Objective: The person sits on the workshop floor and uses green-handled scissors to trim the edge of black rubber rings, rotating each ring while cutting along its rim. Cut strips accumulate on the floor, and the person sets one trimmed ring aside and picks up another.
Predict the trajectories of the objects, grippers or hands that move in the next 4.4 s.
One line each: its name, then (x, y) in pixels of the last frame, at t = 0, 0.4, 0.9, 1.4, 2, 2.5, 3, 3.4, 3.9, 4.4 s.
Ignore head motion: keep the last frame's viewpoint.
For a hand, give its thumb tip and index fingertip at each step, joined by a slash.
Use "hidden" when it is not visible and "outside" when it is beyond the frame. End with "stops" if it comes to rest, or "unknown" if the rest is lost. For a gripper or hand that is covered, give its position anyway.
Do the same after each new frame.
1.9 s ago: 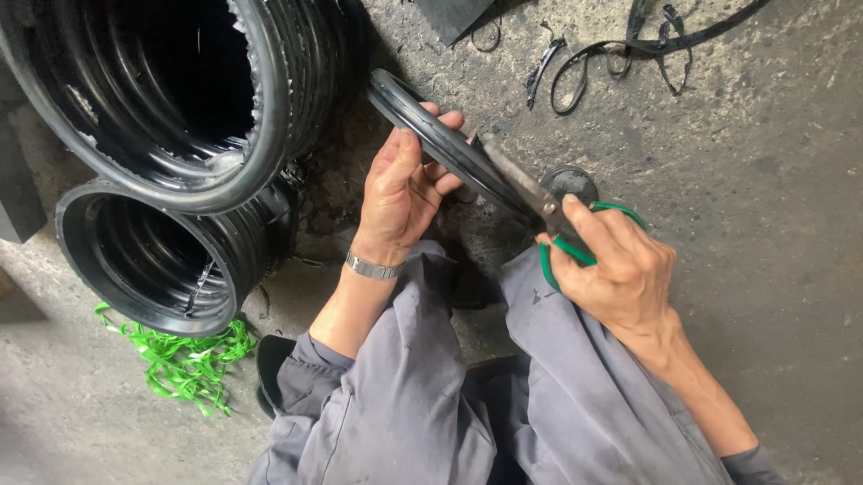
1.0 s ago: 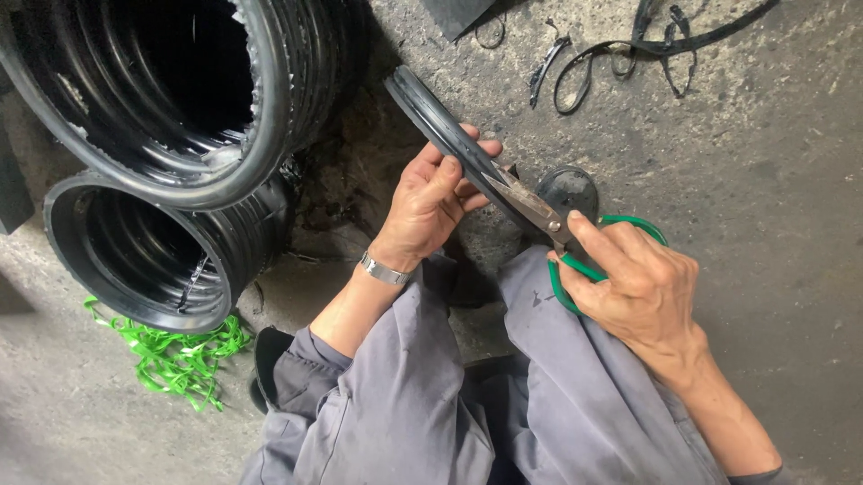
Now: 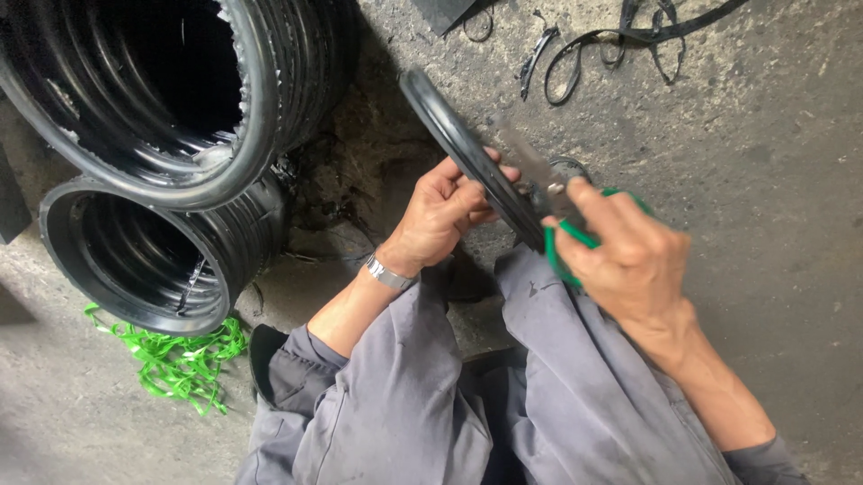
green-handled scissors: (560, 198) (554, 222) (553, 218) (552, 231) (547, 220) (550, 216) (561, 226) (562, 225) (549, 232) (582, 237)
black rubber ring: (471, 156) (466, 153) (474, 157) (473, 173) (439, 133) (449, 137) (457, 138) (483, 155) (464, 177) (378, 129)
left hand: (477, 180)/(490, 151) (474, 177)/(490, 149) (499, 199)/(512, 170) (437, 157)/(468, 120) (420, 144)/(441, 105) (452, 161)/(466, 124) (481, 180)/(492, 143) (526, 227)/(542, 198) (468, 206)/(506, 157) (429, 205)/(448, 149)
right hand: (554, 226)/(572, 186) (552, 248)/(566, 208) (554, 249)/(563, 206) (552, 255)/(564, 215) (543, 242)/(556, 205) (544, 238)/(557, 201) (556, 249)/(570, 210) (561, 254)/(574, 212) (548, 268)/(556, 220) (562, 265)/(582, 224)

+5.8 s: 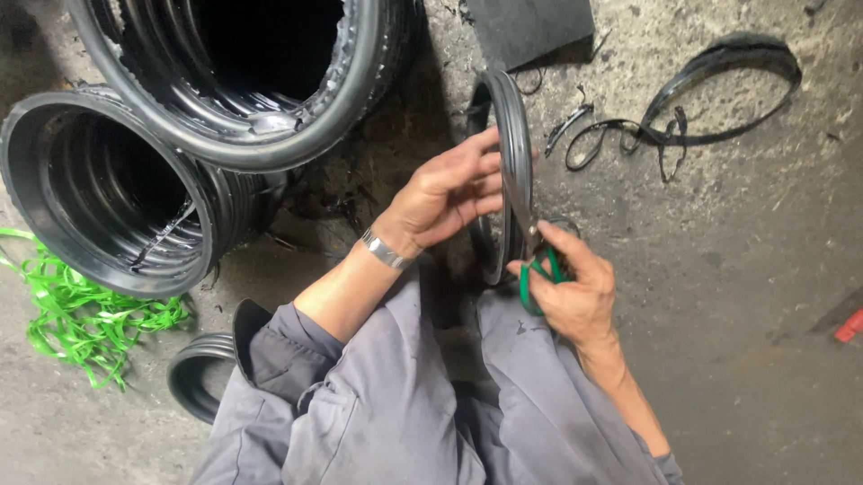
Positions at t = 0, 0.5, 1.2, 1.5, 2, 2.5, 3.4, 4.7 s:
green-handled scissors: (534, 240) (568, 244) (508, 249) (505, 255) (550, 250) (571, 265) (550, 268) (573, 262)
black rubber ring: (502, 172) (500, 171) (463, 185) (462, 188) (481, 180) (489, 166) (517, 205) (492, 135)
left hand: (478, 159)/(518, 134) (499, 198)/(507, 157) (446, 196)/(459, 200) (408, 178)/(450, 207) (457, 211)/(482, 171) (488, 180)/(499, 145) (484, 183)/(521, 125) (484, 146)/(507, 138)
right hand: (524, 267)/(543, 226) (547, 263)/(580, 228) (495, 282)/(512, 234) (495, 286)/(509, 238) (525, 275)/(558, 233) (562, 287)/(582, 254) (554, 291)/(561, 250) (564, 287)/(589, 253)

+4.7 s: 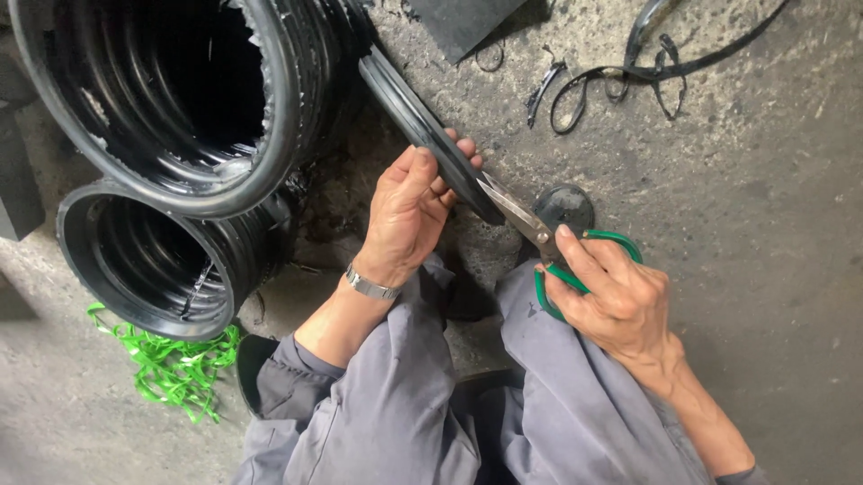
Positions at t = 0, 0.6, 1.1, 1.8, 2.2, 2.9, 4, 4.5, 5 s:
green-handled scissors: (549, 242) (544, 237) (543, 241) (542, 244) (543, 243) (549, 248) (536, 233) (569, 232) (543, 245)
black rubber ring: (431, 136) (437, 138) (440, 139) (444, 145) (445, 145) (443, 142) (452, 155) (456, 148) (444, 153)
left hand: (423, 150)/(452, 134) (416, 152)/(443, 135) (426, 158)/(451, 142) (441, 170)/(462, 153) (446, 171)/(466, 156) (437, 162)/(452, 141) (472, 192)/(483, 172) (430, 159)/(452, 136) (429, 159)/(452, 142)
right hand: (549, 270)/(559, 230) (542, 269)/(554, 226) (541, 270)/(552, 227) (541, 274)/(552, 230) (540, 272)/(552, 231) (542, 274)/(560, 232) (532, 261)/(547, 218) (554, 262)/(579, 219) (536, 275)/(551, 235)

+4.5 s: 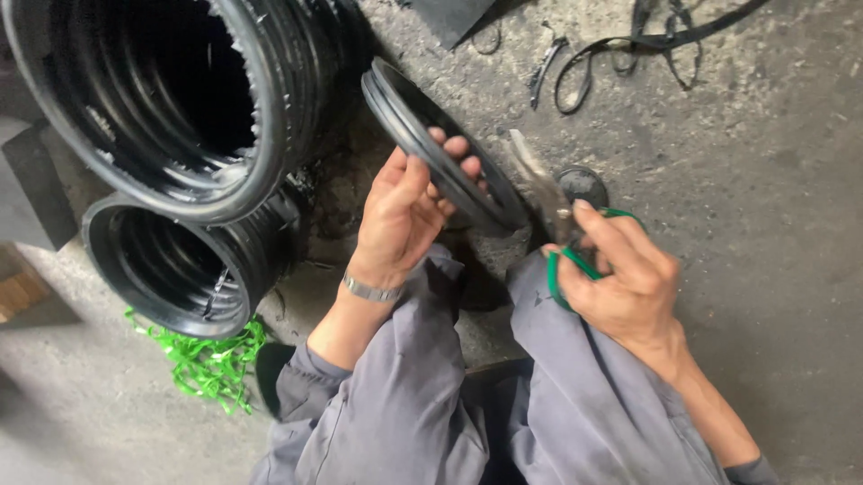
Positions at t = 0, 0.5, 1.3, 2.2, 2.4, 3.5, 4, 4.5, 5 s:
green-handled scissors: (565, 222) (540, 237) (540, 232) (546, 243) (546, 246) (535, 238) (541, 228) (541, 240) (538, 239)
black rubber ring: (444, 147) (435, 153) (458, 167) (443, 159) (443, 155) (453, 168) (469, 175) (444, 155) (446, 155)
left hand: (419, 160)/(440, 135) (419, 160)/(442, 141) (484, 208)/(496, 188) (407, 160)/(432, 140) (391, 154)/(419, 134) (454, 188)/(469, 165) (451, 188)/(468, 161) (407, 156)/(428, 139) (423, 162)/(442, 147)
right hand: (552, 254)/(573, 207) (536, 268)/(547, 226) (536, 265)/(544, 223) (543, 275)/(555, 232) (544, 277)/(549, 245) (532, 271)/(541, 225) (537, 259)/(550, 220) (537, 272)/(550, 225) (532, 272)/(545, 228)

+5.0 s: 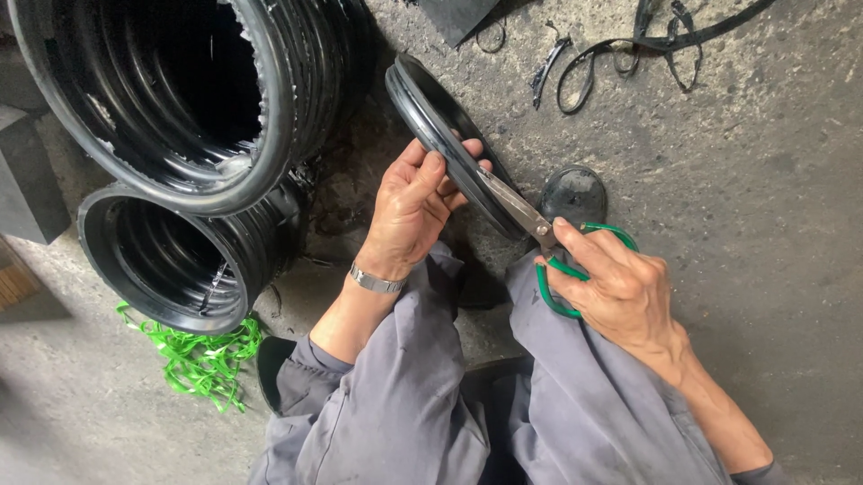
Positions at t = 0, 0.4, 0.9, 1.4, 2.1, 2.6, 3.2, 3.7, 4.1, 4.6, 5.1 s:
green-handled scissors: (549, 236) (548, 217) (549, 239) (547, 235) (574, 229) (559, 239) (560, 227) (577, 235) (555, 244) stops
black rubber ring: (457, 147) (469, 151) (457, 148) (462, 152) (474, 152) (467, 150) (486, 162) (471, 142) (466, 147) stops
left hand: (434, 154)/(453, 139) (455, 168)/(474, 153) (409, 141)/(430, 123) (446, 164)/(463, 150) (473, 179)/(489, 161) (462, 169)/(477, 150) (507, 222)/(520, 199) (438, 150)/(462, 134) (425, 143)/(449, 128) stops
right hand: (541, 269)/(556, 225) (539, 251)/(557, 209) (543, 273)/(552, 234) (541, 268)/(539, 253) (560, 252)/(585, 208) (551, 271)/(562, 241) (551, 262)/(562, 232) (561, 265)/(587, 218) (550, 273)/(565, 232) (548, 275)/(560, 238) (549, 275)/(548, 271)

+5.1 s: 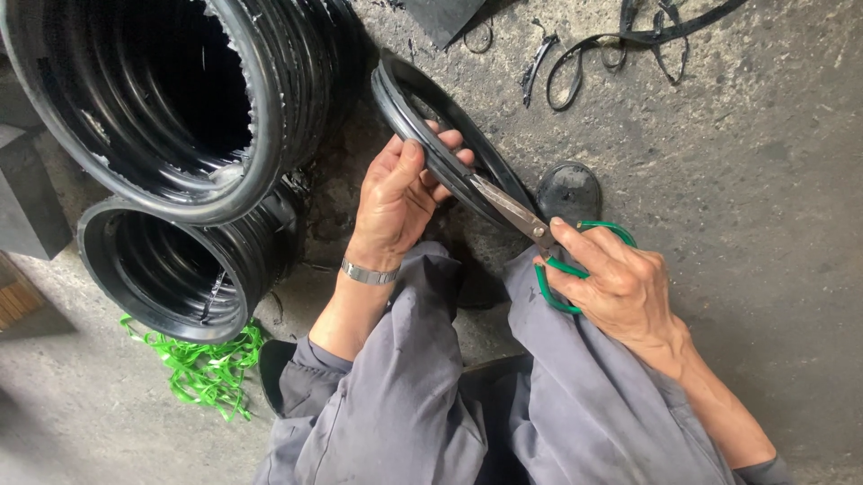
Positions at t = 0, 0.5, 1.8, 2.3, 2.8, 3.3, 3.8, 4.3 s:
green-handled scissors: (545, 236) (546, 237) (550, 224) (556, 241) (557, 242) (556, 241) (557, 222) (598, 211)
black rubber ring: (453, 144) (457, 146) (486, 164) (460, 149) (463, 156) (473, 163) (489, 170) (464, 146)
left hand: (409, 142)/(433, 127) (433, 159)/(451, 141) (482, 186)/(505, 163) (420, 144)/(447, 128) (449, 166)/(472, 150) (475, 186)/(492, 167) (518, 225)/(528, 222) (428, 152)/(458, 132)
right hand: (544, 270)/(544, 266) (544, 270)/(541, 263) (543, 253)/(557, 213) (550, 272)/(565, 224) (552, 276)/(552, 271) (550, 276)/(558, 240) (550, 259)/(564, 217) (570, 241)/(602, 196)

